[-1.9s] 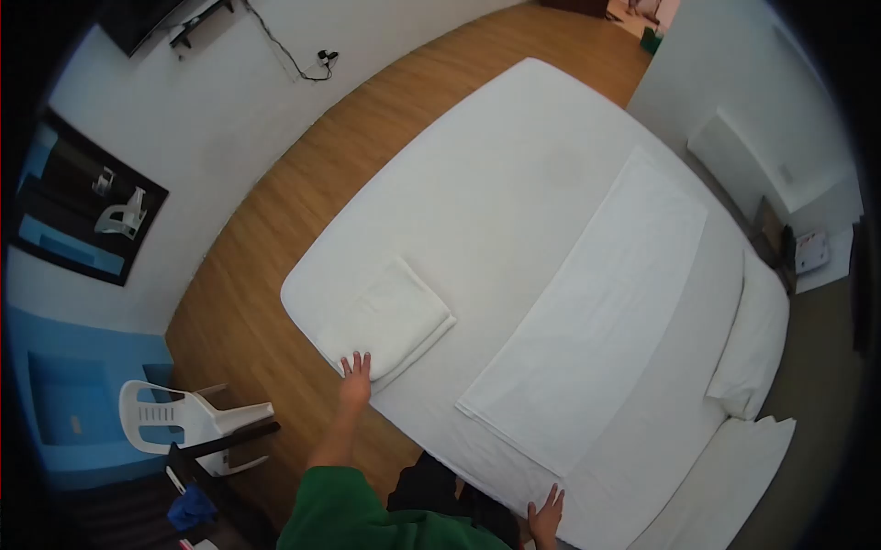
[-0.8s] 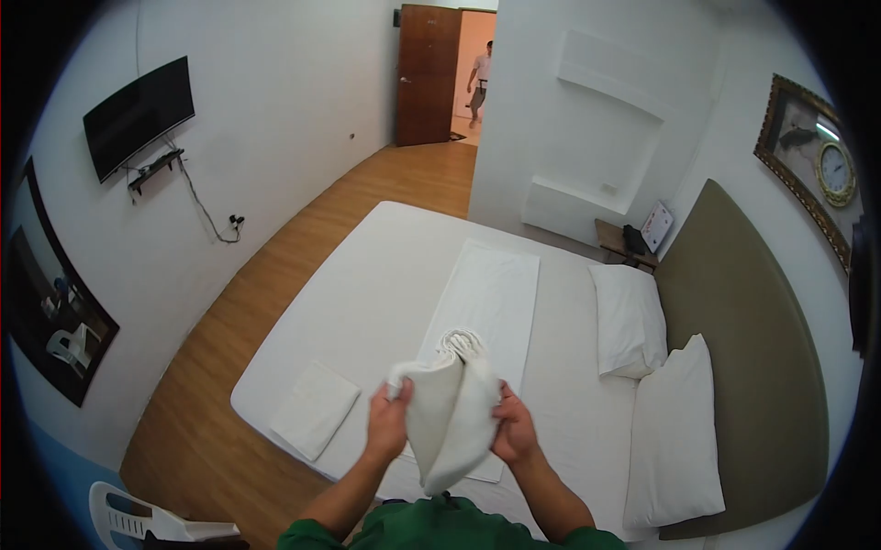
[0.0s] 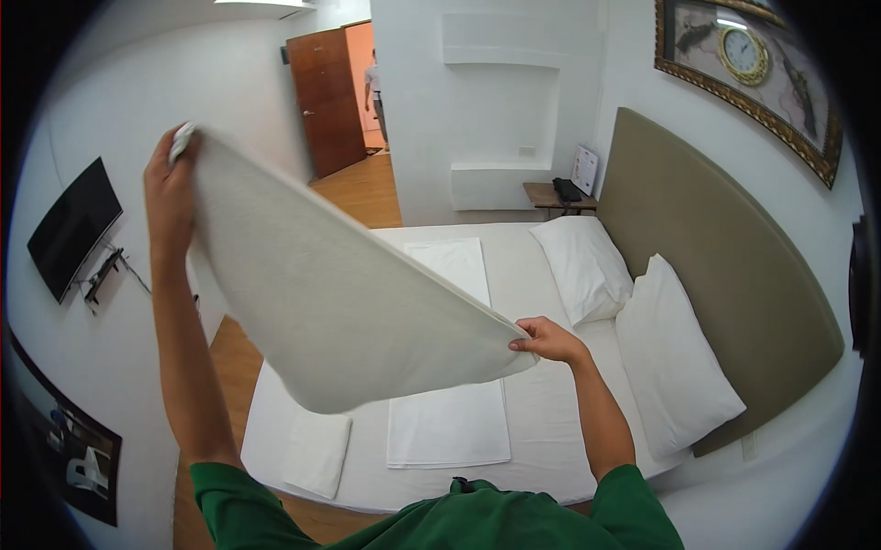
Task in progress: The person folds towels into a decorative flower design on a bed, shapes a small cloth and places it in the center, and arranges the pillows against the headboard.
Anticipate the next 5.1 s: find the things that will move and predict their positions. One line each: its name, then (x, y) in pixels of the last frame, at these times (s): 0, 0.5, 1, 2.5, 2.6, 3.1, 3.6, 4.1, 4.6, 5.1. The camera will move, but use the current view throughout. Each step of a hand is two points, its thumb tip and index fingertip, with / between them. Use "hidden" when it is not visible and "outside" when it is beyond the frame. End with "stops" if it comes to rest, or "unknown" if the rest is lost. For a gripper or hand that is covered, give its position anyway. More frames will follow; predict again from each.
white towel: (351, 302) (424, 335) (512, 393) (346, 367) (309, 374) (260, 457) (316, 489) (303, 410) (294, 385) (278, 399)
left hand: (193, 134)/(195, 127) (238, 347)/(236, 342) (474, 304)/(485, 291) (236, 252)/(249, 259) (202, 253)/(211, 271) (229, 259)/(214, 277) (318, 316)/(299, 327) (318, 250)/(308, 267) (290, 169)/(274, 196) (98, 152)/(105, 144)
right hand: (510, 347)/(511, 342) (565, 283)/(580, 260) (478, 315)/(510, 290) (473, 418)/(472, 410) (442, 422)/(444, 417) (387, 485)/(373, 472) (359, 444)/(326, 410) (381, 419)/(379, 402) (395, 440)/(370, 434) (489, 463)/(478, 458)

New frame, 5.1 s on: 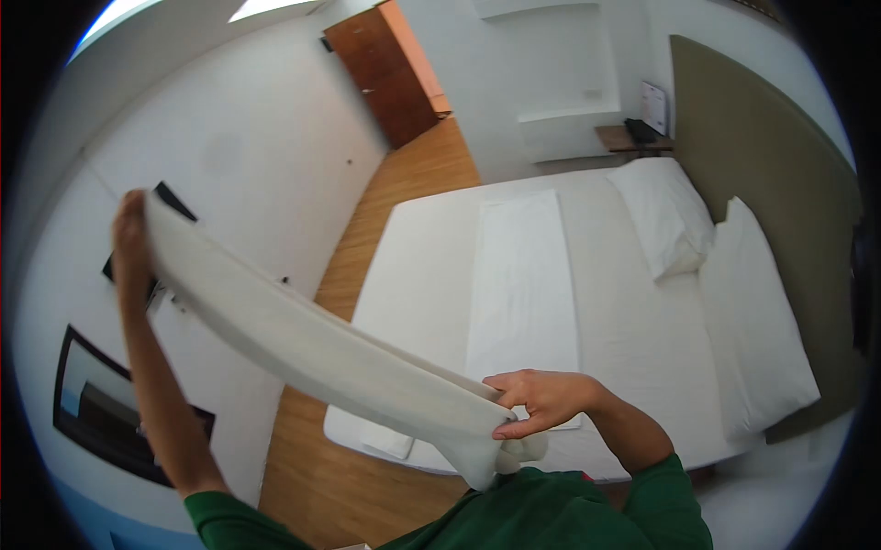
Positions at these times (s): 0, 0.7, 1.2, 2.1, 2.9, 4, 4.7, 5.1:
white towel: (337, 364) (359, 296) (351, 291) (507, 326) (519, 341) (523, 348) (525, 346) (531, 364)
left hand: (133, 201)/(141, 190) (150, 195)/(169, 199) (213, 305)/(217, 298) (428, 280)/(428, 280) (499, 325)/(497, 319) (517, 333)/(518, 327) (465, 352)/(463, 338) (452, 395)/(441, 391)
right hand: (499, 436)/(493, 428) (642, 270)/(641, 262) (712, 219)/(712, 210) (605, 260)/(606, 255) (547, 314)/(547, 308) (531, 334)/(530, 327) (590, 342)/(590, 332) (619, 410)/(630, 414)

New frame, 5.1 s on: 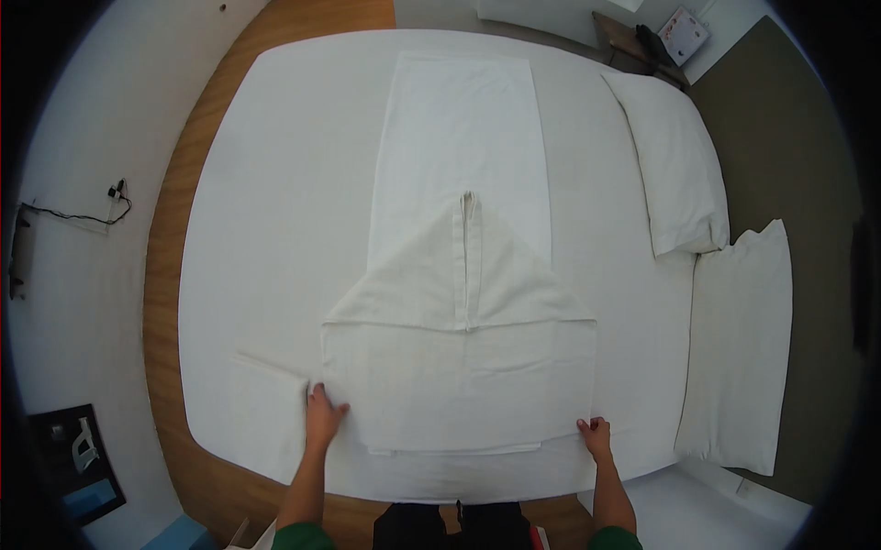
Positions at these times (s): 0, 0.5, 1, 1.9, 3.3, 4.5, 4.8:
white towel: (464, 346) (464, 349) (467, 347) (467, 322) (469, 367) (469, 343) (466, 342)
left hand: (344, 405)/(324, 394) (330, 448)/(324, 445) (366, 432)/(367, 416) (325, 337)/(317, 320) (421, 439)/(407, 416) (381, 430)/(373, 424) (372, 427)/(363, 420)
right hand: (580, 422)/(591, 426) (592, 427)/(595, 425) (595, 405)/(602, 394) (481, 416)/(481, 409) (433, 378)/(453, 340) (562, 403)/(556, 403) (559, 413)/(564, 412)

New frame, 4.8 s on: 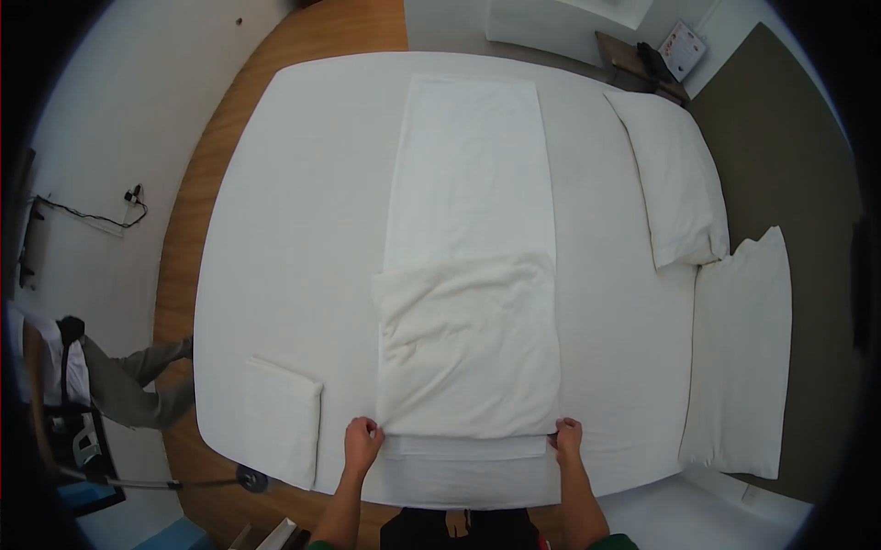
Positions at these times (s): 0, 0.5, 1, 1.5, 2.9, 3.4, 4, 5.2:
white towel: (468, 351) (465, 337) (469, 322) (461, 346) (465, 360) (468, 341) (470, 338) (469, 328)
left hand: (378, 428)/(370, 422) (372, 263)/(368, 261) (404, 286)/(401, 275) (461, 336)/(460, 328) (371, 425)/(366, 427) (460, 348)/(460, 341) (468, 347)/(479, 330) (470, 337)/(469, 337)
right hand: (557, 420)/(562, 419) (534, 256)/(541, 249) (536, 275)/(545, 262) (474, 350)/(468, 342) (554, 429)/(563, 424) (466, 351)/(470, 346) (545, 352)/(542, 337) (417, 346)/(416, 341)

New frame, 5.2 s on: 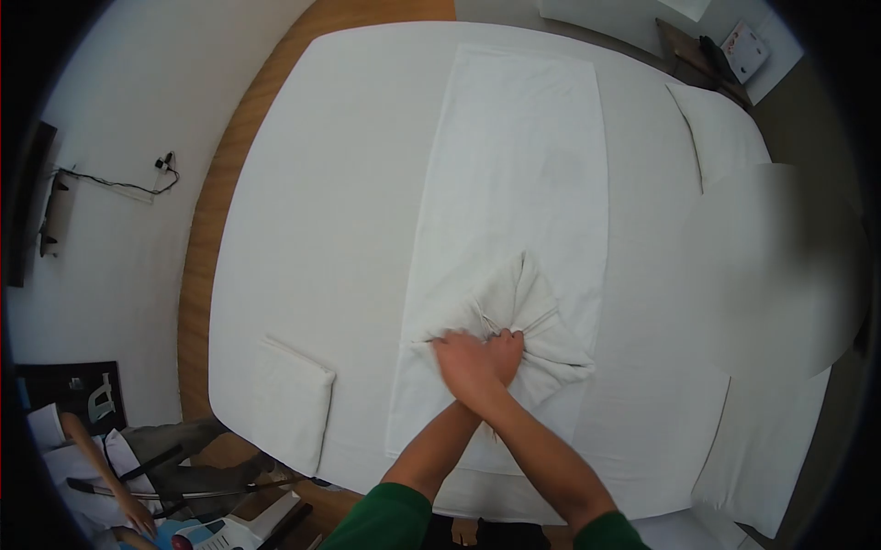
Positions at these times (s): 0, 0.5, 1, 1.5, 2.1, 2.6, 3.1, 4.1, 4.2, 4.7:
white towel: (509, 334) (499, 334) (508, 338) (513, 346) (500, 344) (521, 347) (523, 351) (507, 349) stops
left hand: (508, 344)/(507, 344) (510, 348)/(511, 344) (511, 346)/(511, 343) (590, 368)/(598, 352) (487, 373)/(487, 359) (541, 387)/(551, 364) (566, 376)/(582, 357) (495, 426)/(480, 427) (496, 420)/(481, 420) (501, 423)/(487, 417)
right hand: (447, 350)/(447, 343) (492, 268)/(489, 253) (580, 344)/(587, 325) (591, 373)/(598, 363) (530, 341)/(530, 322) (571, 373)/(580, 358) (610, 367)/(619, 353) (518, 393)/(511, 379) (520, 384)/(508, 372) (489, 438)/(487, 444)

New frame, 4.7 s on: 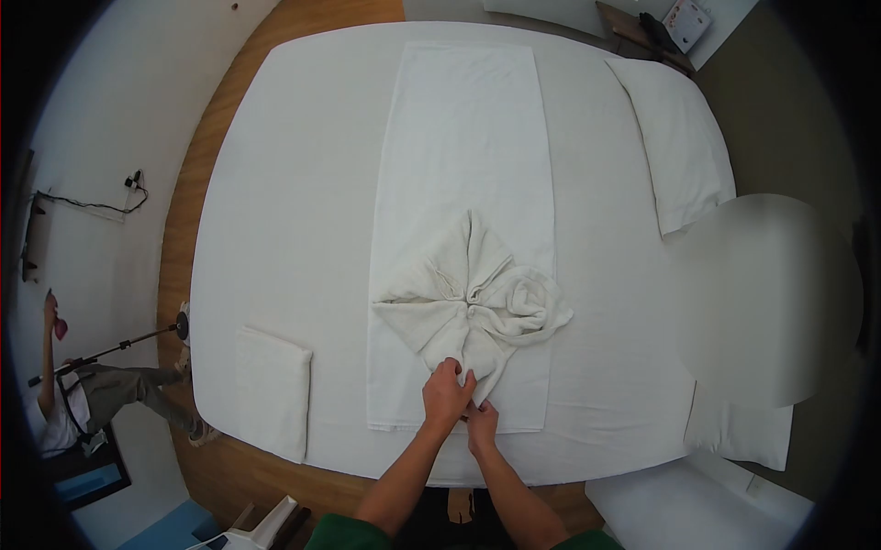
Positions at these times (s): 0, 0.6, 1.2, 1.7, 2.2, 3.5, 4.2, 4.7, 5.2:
white towel: (468, 305) (464, 305) (454, 302) (471, 308) (474, 308) (453, 299) (464, 296) (452, 304) (447, 299)
left hand: (472, 373)/(457, 369) (468, 386)/(452, 380) (396, 374)/(392, 376) (428, 291)/(434, 273) (440, 293)/(445, 283) (356, 301)/(347, 296) (478, 220)/(467, 215) (468, 312)/(458, 310) (471, 315)/(462, 311)
right hand: (464, 395)/(464, 403) (449, 434)/(450, 445) (378, 311)/(378, 298) (480, 333)/(480, 320) (480, 333)/(481, 319) (408, 320)/(400, 300) (528, 256)/(525, 251) (452, 270)/(432, 268) (465, 258)/(456, 245)

